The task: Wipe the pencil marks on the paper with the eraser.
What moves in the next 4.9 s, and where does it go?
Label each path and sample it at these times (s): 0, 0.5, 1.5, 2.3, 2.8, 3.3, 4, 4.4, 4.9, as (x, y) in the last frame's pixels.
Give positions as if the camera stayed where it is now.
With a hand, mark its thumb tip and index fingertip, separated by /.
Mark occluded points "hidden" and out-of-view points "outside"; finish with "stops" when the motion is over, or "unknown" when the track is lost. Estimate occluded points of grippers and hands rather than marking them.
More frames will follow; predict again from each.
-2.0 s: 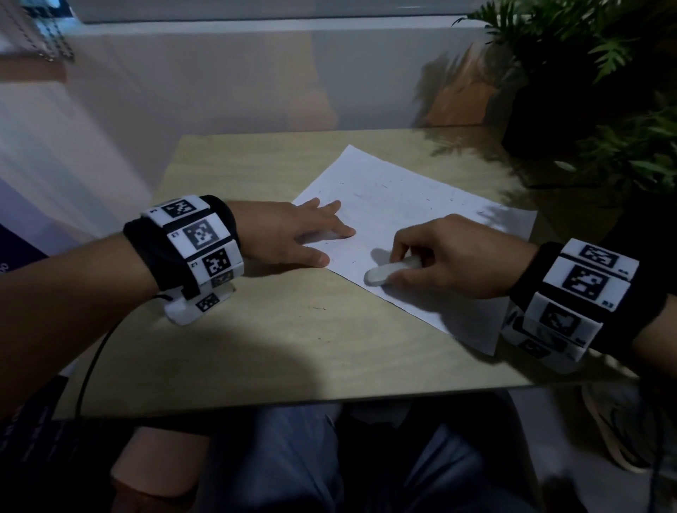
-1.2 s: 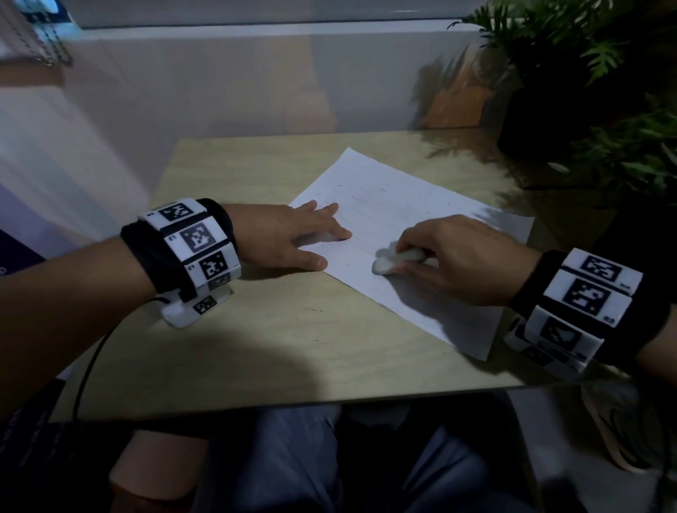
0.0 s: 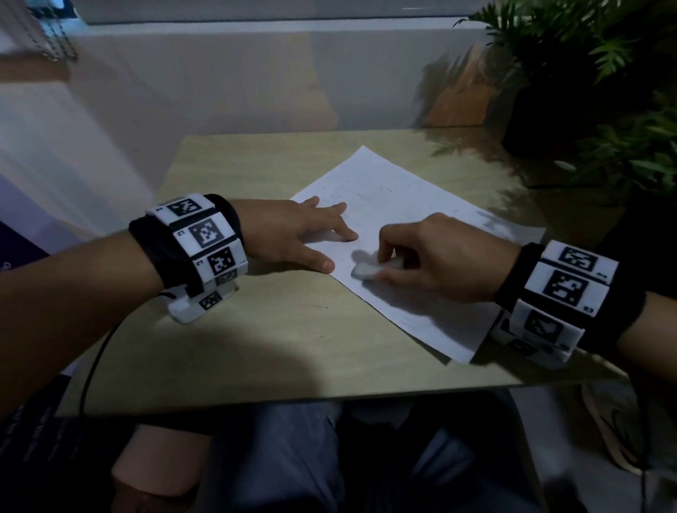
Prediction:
white eraser: (377, 269) (385, 276) (385, 256) (383, 290) (399, 257) (375, 288) (374, 269) (380, 263) (361, 284)
white sheet of paper: (408, 239) (403, 241) (402, 242) (404, 244) (404, 244) (395, 247) stops
right hand: (369, 274)/(388, 261) (384, 275)/(396, 265) (374, 259)/(397, 250) (386, 292)/(390, 281) (392, 264)/(413, 251) (378, 292)/(387, 277) (365, 273)/(386, 262) (373, 269)/(392, 255) (362, 289)/(373, 276)

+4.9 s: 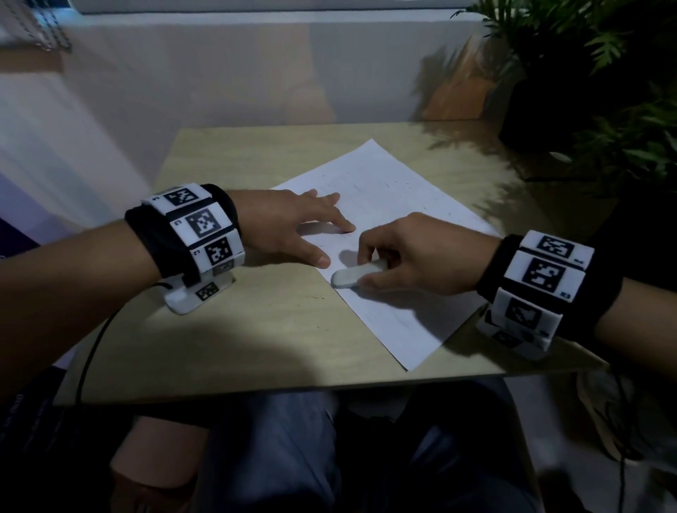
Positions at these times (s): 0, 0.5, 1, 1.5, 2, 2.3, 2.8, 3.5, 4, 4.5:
white eraser: (358, 275) (369, 250) (367, 275) (373, 244) (358, 255) (351, 261) (350, 276) (364, 282) (378, 242) (358, 264)
white sheet of paper: (388, 238) (387, 237) (387, 237) (387, 236) (386, 235) (386, 235) (386, 235) (386, 236) (378, 224) (374, 231)
left hand: (326, 264)/(352, 225) (328, 262)/(352, 223) (326, 262)/(351, 224) (326, 268)/(351, 224) (326, 269)/(351, 225) (329, 270)/(351, 226) (327, 267)/(350, 225) (326, 269)/(350, 226) (326, 252)/(358, 220) (319, 248)/(357, 229)
right hand: (358, 279)/(369, 267) (362, 258)/(380, 245) (367, 280)/(381, 266) (362, 248)/(369, 239) (347, 254)/(358, 250) (344, 260)/(352, 258) (348, 274)/(350, 267) (362, 282)/(365, 274) (369, 247)/(376, 235) (354, 268)/(366, 257)

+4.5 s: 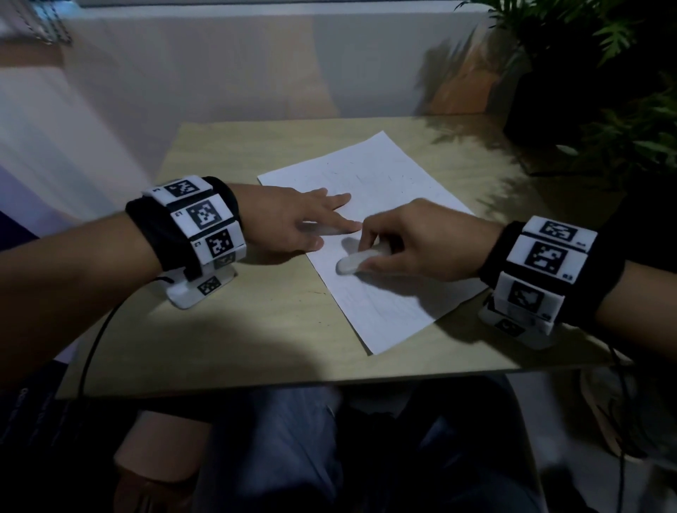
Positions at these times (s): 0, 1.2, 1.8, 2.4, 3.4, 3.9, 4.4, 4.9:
white eraser: (361, 259) (356, 272) (349, 271) (362, 264) (367, 256) (379, 232) (366, 267) (382, 234)
white sheet of paper: (377, 225) (377, 224) (377, 224) (376, 220) (373, 211) (372, 209) (371, 209) (368, 204)
left hand: (321, 243)/(360, 224) (319, 242)/(359, 222) (319, 242)/(361, 221) (328, 247)/(358, 217) (329, 242)/(354, 208) (330, 240)/(355, 207) (333, 247)/(353, 206) (333, 250)/(350, 204)
right hand: (356, 263)/(369, 252) (354, 278)/(369, 266) (346, 275)/(361, 264) (357, 268)/(371, 261) (360, 257)/(377, 255) (367, 235)/(383, 231) (364, 263)/(372, 257) (370, 237)/(385, 230)

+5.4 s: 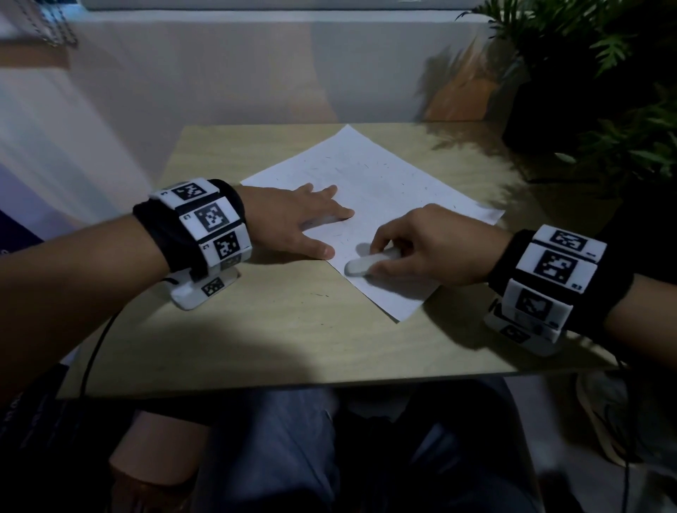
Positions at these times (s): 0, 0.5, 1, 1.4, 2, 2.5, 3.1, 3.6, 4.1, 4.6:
white eraser: (370, 262) (377, 244) (378, 244) (363, 266) (360, 257) (378, 240) (373, 252) (371, 266) (382, 247) (373, 271)
left hand: (334, 252)/(351, 207) (334, 256)/(356, 212) (332, 258)/(363, 225) stops
right hand: (365, 263)/(375, 256) (367, 245)/(382, 238) (365, 248)/(370, 239) (357, 265)/(357, 261) (354, 256)/(348, 252) (363, 244)/(374, 242) (364, 255)/(370, 250) (363, 267)/(368, 263) (366, 252)/(378, 248) (368, 271)/(369, 265)

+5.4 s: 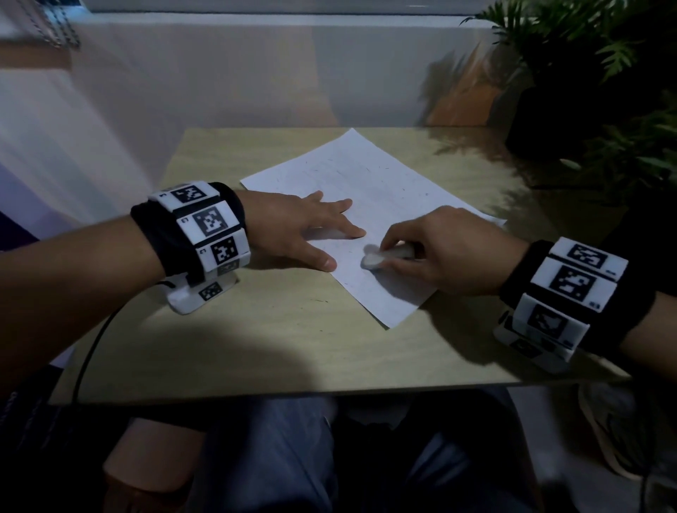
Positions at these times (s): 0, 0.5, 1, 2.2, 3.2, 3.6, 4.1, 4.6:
white eraser: (386, 256) (355, 267) (385, 264) (390, 255) (379, 269) (382, 259) (375, 281) (389, 281)
left hand: (335, 268)/(364, 230) (335, 264)/(367, 232) (333, 265)/(363, 230) (345, 259)/(367, 221) (344, 257)/(365, 220) (344, 257)/(365, 220) (346, 269)/(361, 223) (345, 270)/(361, 222)
right hand: (375, 261)/(381, 253) (348, 268)/(344, 258) (376, 272)/(387, 259) (376, 262)/(388, 243) (375, 268)/(378, 260) (377, 259)/(377, 254) (370, 278)/(370, 277) (379, 280)/(376, 290)

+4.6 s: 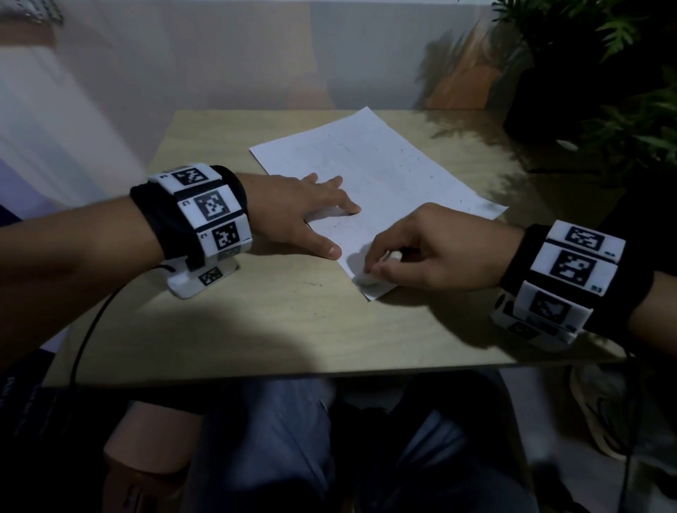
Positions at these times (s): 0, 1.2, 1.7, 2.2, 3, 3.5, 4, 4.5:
white eraser: (383, 264) (387, 251) (381, 248) (373, 254) (390, 229) (387, 249) (387, 260) (399, 246)
right hand: (373, 263)/(370, 273) (376, 246)/(373, 253) (378, 249)/(385, 241) (367, 257)/(379, 249) (377, 233)/(395, 225) (379, 257)/(396, 243) (381, 271)/(395, 256) (390, 257)/(405, 242)

